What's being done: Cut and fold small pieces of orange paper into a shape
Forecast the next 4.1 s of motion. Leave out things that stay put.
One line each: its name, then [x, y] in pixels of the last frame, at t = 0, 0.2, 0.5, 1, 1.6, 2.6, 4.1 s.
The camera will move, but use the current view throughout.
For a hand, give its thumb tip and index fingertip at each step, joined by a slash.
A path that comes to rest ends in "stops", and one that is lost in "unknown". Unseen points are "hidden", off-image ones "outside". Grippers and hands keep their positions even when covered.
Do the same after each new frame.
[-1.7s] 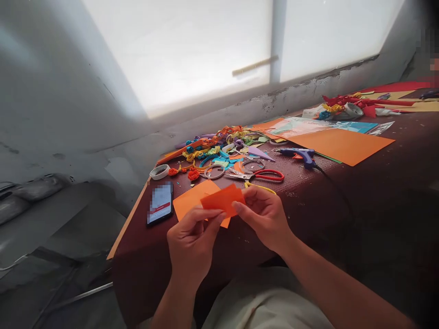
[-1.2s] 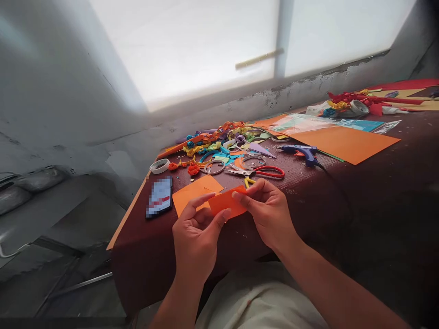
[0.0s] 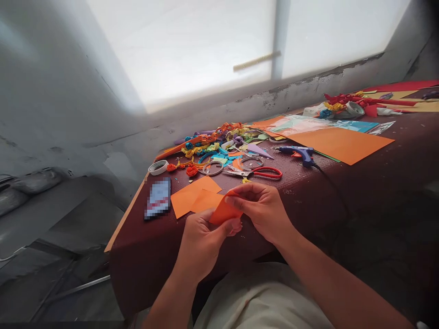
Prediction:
small orange paper piece: [225, 211] [217, 200] [220, 204] [234, 201] [235, 203] [195, 177] [199, 178]
scissors with red and yellow handles: [251, 175] [251, 175] [251, 175] [251, 175] [252, 177] [235, 231] [241, 217]
left hand: [241, 218]/[237, 217] [231, 209]/[227, 206] [240, 215]/[234, 212] [255, 228]/[247, 228] [239, 208]/[235, 221] [203, 181]/[199, 189] [205, 182]/[203, 189]
right hand: [225, 202]/[231, 192] [224, 204]/[224, 199] [222, 205]/[228, 206] [237, 187]/[243, 187] [248, 176]/[249, 181] [228, 241]/[237, 243] [233, 225]/[242, 237]

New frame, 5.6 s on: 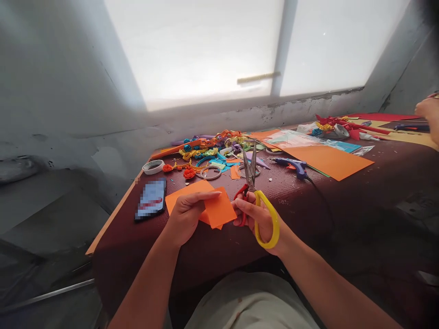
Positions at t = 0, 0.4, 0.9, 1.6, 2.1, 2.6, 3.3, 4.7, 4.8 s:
small orange paper piece: [219, 209] [217, 209] [195, 179] [200, 184] [203, 185] [211, 188] [210, 189] [224, 226] [223, 227]
scissors with red and yellow handles: [252, 198] [249, 196] [243, 226] [239, 230] [245, 227] [252, 220] [261, 182] [256, 185] [256, 185]
left hand: [214, 202]/[216, 196] [210, 198]/[216, 188] [202, 184]/[199, 197] [206, 187]/[203, 200] [211, 189]/[207, 202] [215, 194]/[210, 208] [216, 192]/[212, 200] [221, 235]/[210, 244] [220, 233]/[207, 245]
right hand: [235, 200]/[237, 204] [224, 208]/[238, 202] [242, 224]/[235, 249] [241, 225]/[236, 253] [244, 219]/[245, 251] [248, 212]/[250, 241] [256, 192]/[268, 189] [230, 226]/[237, 227] [229, 227]/[239, 226]

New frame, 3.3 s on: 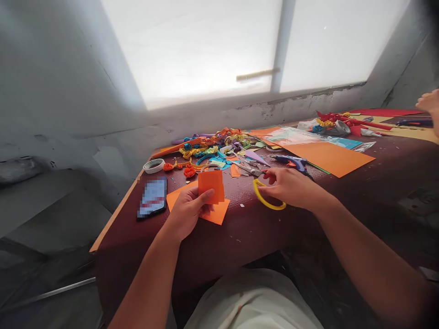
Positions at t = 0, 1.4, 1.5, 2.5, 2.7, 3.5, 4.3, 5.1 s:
small orange paper piece: [211, 186] [226, 223] [225, 224] [232, 215] [233, 216] [233, 216] [231, 222] [236, 217]
left hand: [217, 190]/[214, 198] [223, 232]/[212, 241] [222, 230]/[209, 241] [233, 226]/[215, 213] [239, 229]/[217, 212] [237, 228]/[219, 217] [233, 233]/[214, 229] [236, 232]/[225, 228]
right hand: [257, 189]/[269, 186] [232, 223]/[239, 224] [231, 224]/[240, 223] [231, 221]/[229, 200] [233, 225]/[231, 201] [235, 220]/[228, 213] [244, 213]/[236, 207] [244, 225]/[235, 235]

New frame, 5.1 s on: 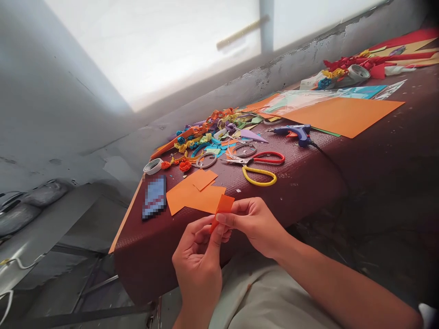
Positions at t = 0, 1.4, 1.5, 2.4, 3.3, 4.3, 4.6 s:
small orange paper piece: [222, 209] [222, 218] [225, 221] [223, 216] [227, 199] [219, 199] [216, 203]
left hand: [225, 224]/[215, 221] [208, 227]/[208, 209] [208, 227]/[211, 209] [210, 229]/[214, 213] [224, 227]/[238, 213] [228, 213]/[218, 220] [224, 209]/[198, 196]
right hand: [221, 221]/[221, 228] [237, 220]/[231, 217] [237, 218]/[230, 214] [243, 217]/[236, 212] [231, 206]/[232, 203] [231, 205]/[228, 183] [227, 213]/[227, 183]

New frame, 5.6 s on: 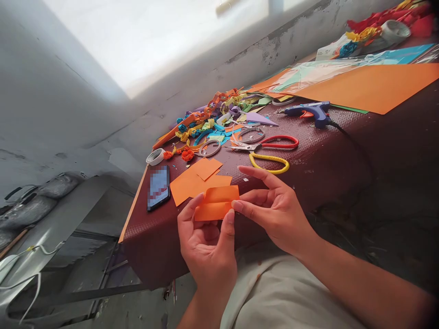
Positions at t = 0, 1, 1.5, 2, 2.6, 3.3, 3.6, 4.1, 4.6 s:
left hand: [233, 211]/[202, 196] [238, 209]/[204, 184] [227, 205]/[200, 185] [226, 208]/[198, 185] [234, 211]/[199, 186] [235, 208]/[201, 189] [238, 210]/[201, 189] [230, 205]/[208, 190] [222, 205]/[230, 198]
right hand: [231, 212]/[237, 169] [233, 205]/[235, 174] [232, 212]/[233, 199] [231, 213]/[232, 215] [231, 212]/[234, 214] [231, 216]/[241, 190] [234, 214]/[241, 187] [235, 212]/[241, 188] [249, 220]/[235, 194]

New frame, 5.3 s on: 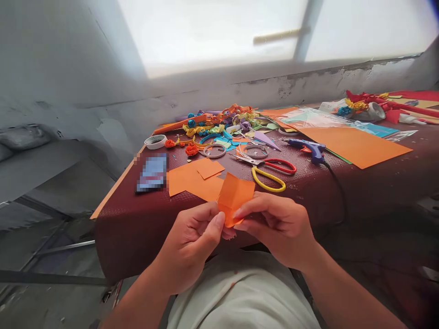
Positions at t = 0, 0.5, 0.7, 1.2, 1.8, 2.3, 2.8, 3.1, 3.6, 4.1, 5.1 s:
small orange paper piece: [235, 197] [240, 192] [239, 192] [239, 192] [234, 198] [233, 203] [235, 203] [221, 201] [219, 196] stops
left hand: [225, 212]/[235, 235] [229, 207]/[233, 229] [229, 208]/[235, 228] [234, 212]/[237, 228] [229, 205]/[232, 230] [232, 209]/[233, 223] [233, 209]/[231, 226] [221, 208]/[224, 219] [218, 205]/[222, 225] [222, 205]/[222, 214] [219, 202]/[219, 206]
right hand: [236, 228]/[234, 221] [232, 230]/[239, 218] [232, 224]/[243, 217] [231, 218]/[245, 215] [230, 231]/[241, 220] [234, 231]/[241, 227] [234, 228]/[238, 227] [228, 227]/[242, 204] [217, 221]/[233, 190] [220, 217]/[231, 181] [225, 217]/[234, 184]

